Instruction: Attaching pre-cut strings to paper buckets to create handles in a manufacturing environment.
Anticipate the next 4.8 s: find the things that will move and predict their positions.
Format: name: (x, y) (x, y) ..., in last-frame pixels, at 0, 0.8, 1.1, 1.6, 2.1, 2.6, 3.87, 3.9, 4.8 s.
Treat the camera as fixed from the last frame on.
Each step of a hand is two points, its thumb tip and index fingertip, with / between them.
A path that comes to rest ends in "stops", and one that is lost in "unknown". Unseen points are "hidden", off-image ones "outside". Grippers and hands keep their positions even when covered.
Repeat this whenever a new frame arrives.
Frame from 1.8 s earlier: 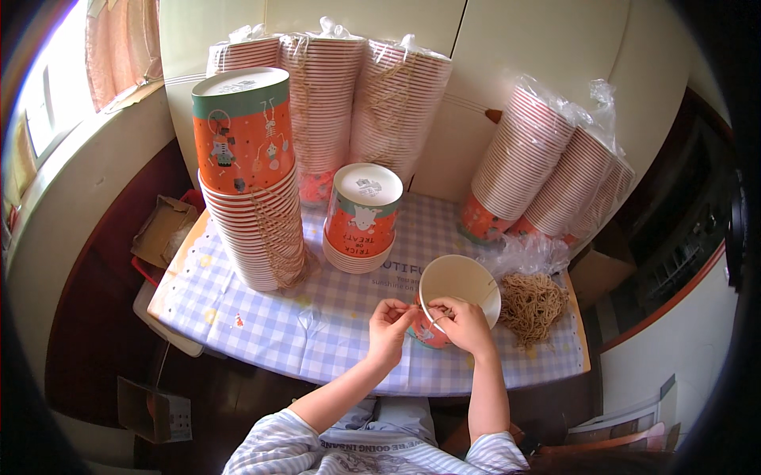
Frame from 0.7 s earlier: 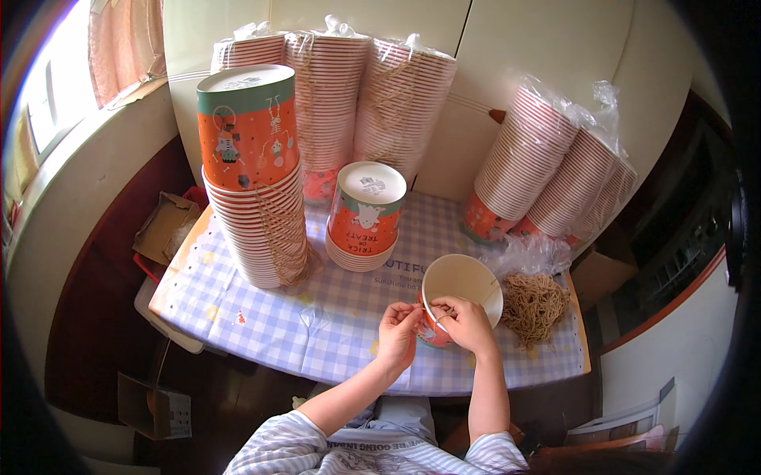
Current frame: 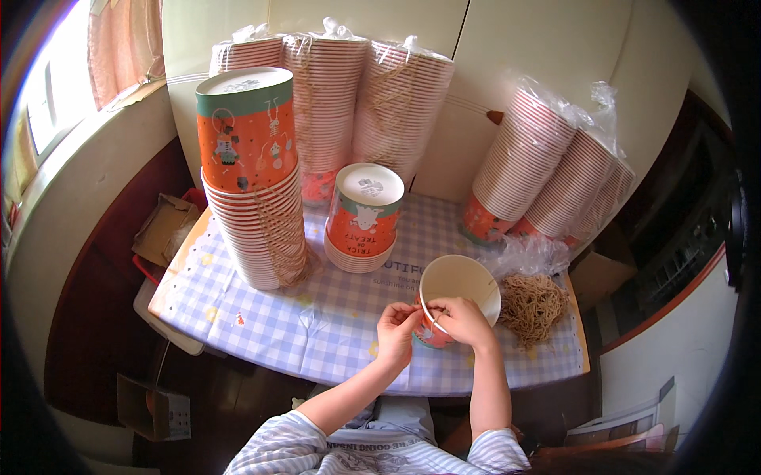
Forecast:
orange paper bucket: (458, 299) (459, 299) (460, 300) (453, 289) stops
brown twine handle: (428, 310) (437, 291) (439, 275) (424, 264) (427, 268) (437, 274) (424, 267) stops
left hand: (419, 311)/(411, 307) (430, 315)/(425, 296) (429, 276)/(429, 277) (423, 257)/(422, 264) (424, 265)/(424, 271) (426, 279)/(425, 281) (421, 266)/(420, 270) (420, 264)/(420, 269) (408, 264)/(408, 250)
right hand: (432, 312)/(427, 307) (443, 291)/(441, 293) (447, 274)/(444, 279) (427, 271)/(427, 274) (434, 269)/(440, 256) (446, 269)/(448, 263) (428, 266)/(434, 261) stops

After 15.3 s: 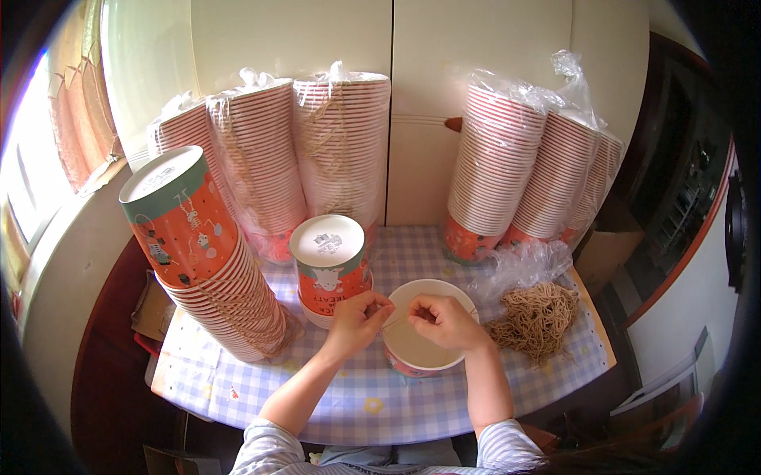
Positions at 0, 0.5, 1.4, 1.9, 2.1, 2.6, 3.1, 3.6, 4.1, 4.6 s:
orange paper bucket: (429, 329) (428, 329) (422, 330) (424, 327) (423, 329) (418, 340) (420, 345) (419, 347) (418, 344) (414, 342)
brown twine handle: (398, 319) (400, 320) (410, 313) (414, 309) (404, 318) (374, 373) (387, 389) (388, 394) (393, 392) (387, 385)
left hand: (389, 308)/(387, 303) (391, 311)/(389, 308) (394, 318)/(392, 313) (377, 317)/(376, 314) (377, 322)/(377, 319) (364, 377)/(364, 374) (373, 394)/(379, 389) (385, 400)/(394, 396) (387, 393)/(391, 393) (376, 370)/(380, 373)
right hand: (412, 320)/(414, 319) (413, 322)/(414, 321) (422, 307)/(428, 283) (456, 301)/(460, 280) (431, 330)/(430, 308) (384, 409)/(376, 384) (394, 413)/(395, 404) (395, 416)/(396, 411) (399, 407)/(400, 406) (404, 415)/(404, 414)

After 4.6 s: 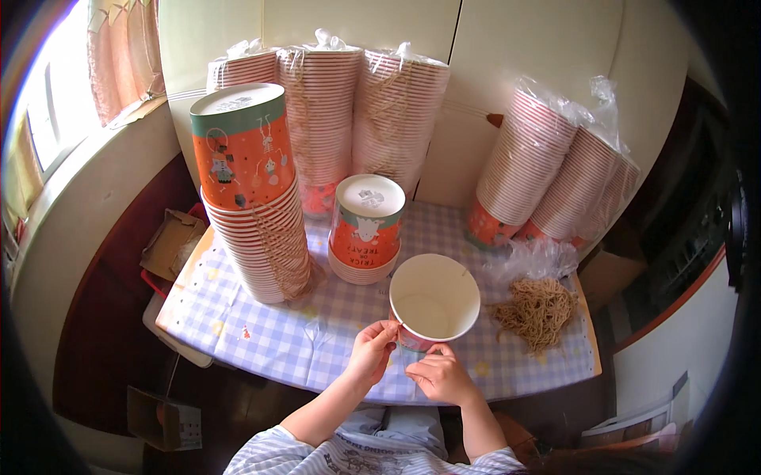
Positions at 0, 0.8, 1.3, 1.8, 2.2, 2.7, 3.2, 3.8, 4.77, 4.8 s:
orange paper bucket: (434, 303) (432, 301) (440, 302) (442, 303) (443, 304) (443, 304) (415, 339) (327, 281) (270, 111) (270, 114)
brown twine handle: (402, 341) (403, 339) (403, 326) (410, 336) (409, 342) (414, 339) (404, 341) (302, 204) hidden hidden
left hand: (394, 324)/(397, 328) (395, 327)/(393, 323) (401, 328)/(399, 323) (401, 324)/(399, 320) (404, 326)/(401, 324) (398, 321)/(394, 316) (375, 345)/(364, 296) (229, 260)/(243, 257) (234, 140)/(216, 117) (232, 144)/(217, 123)
right hand: (412, 373)/(413, 372) (412, 350)/(417, 346) (411, 327)/(413, 321) (413, 356)/(423, 355) (407, 361)/(419, 366) (416, 364)/(430, 351) (448, 348)/(453, 343) (396, 361)/(391, 276) (292, 47)/(304, 58) (284, 55)/(303, 61)

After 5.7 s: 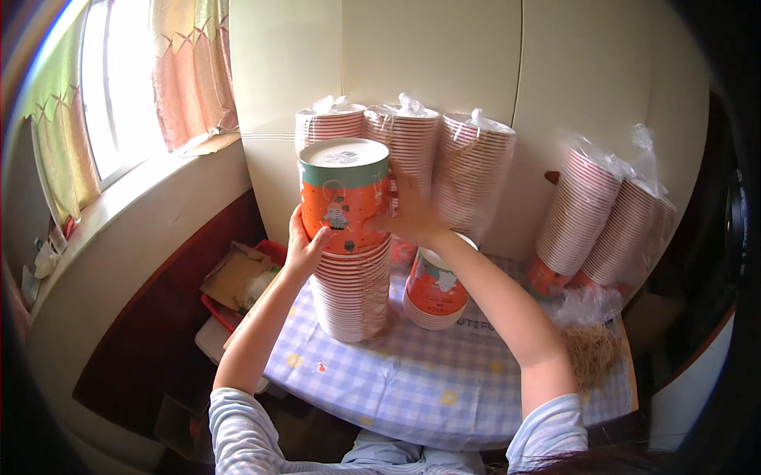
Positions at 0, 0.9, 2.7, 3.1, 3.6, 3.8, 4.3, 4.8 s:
orange paper bucket: (345, 196) (344, 207) (331, 207) stops
orange paper bucket: (440, 278) (440, 278) (478, 279) (482, 276) (542, 260) (534, 266) (496, 330) (488, 335)
short stack of paper buckets: (434, 306) (434, 306) (448, 313) (446, 315) (442, 286) (437, 286) (441, 281) (441, 281)
left hand: (330, 226)/(307, 200) (322, 237)/(305, 213) (422, 307)/(424, 297) (421, 306)/(424, 296) (407, 298)/(406, 291) (404, 301)/(395, 289) (439, 334)/(436, 313) (443, 339)/(448, 318)
right hand: (368, 227)/(395, 158) (363, 251)/(392, 188) (493, 293)/(501, 289) (497, 292)/(507, 287) (578, 280)/(574, 277) (576, 280)/(567, 269) (534, 319)/(523, 315) (521, 327)/(520, 325)

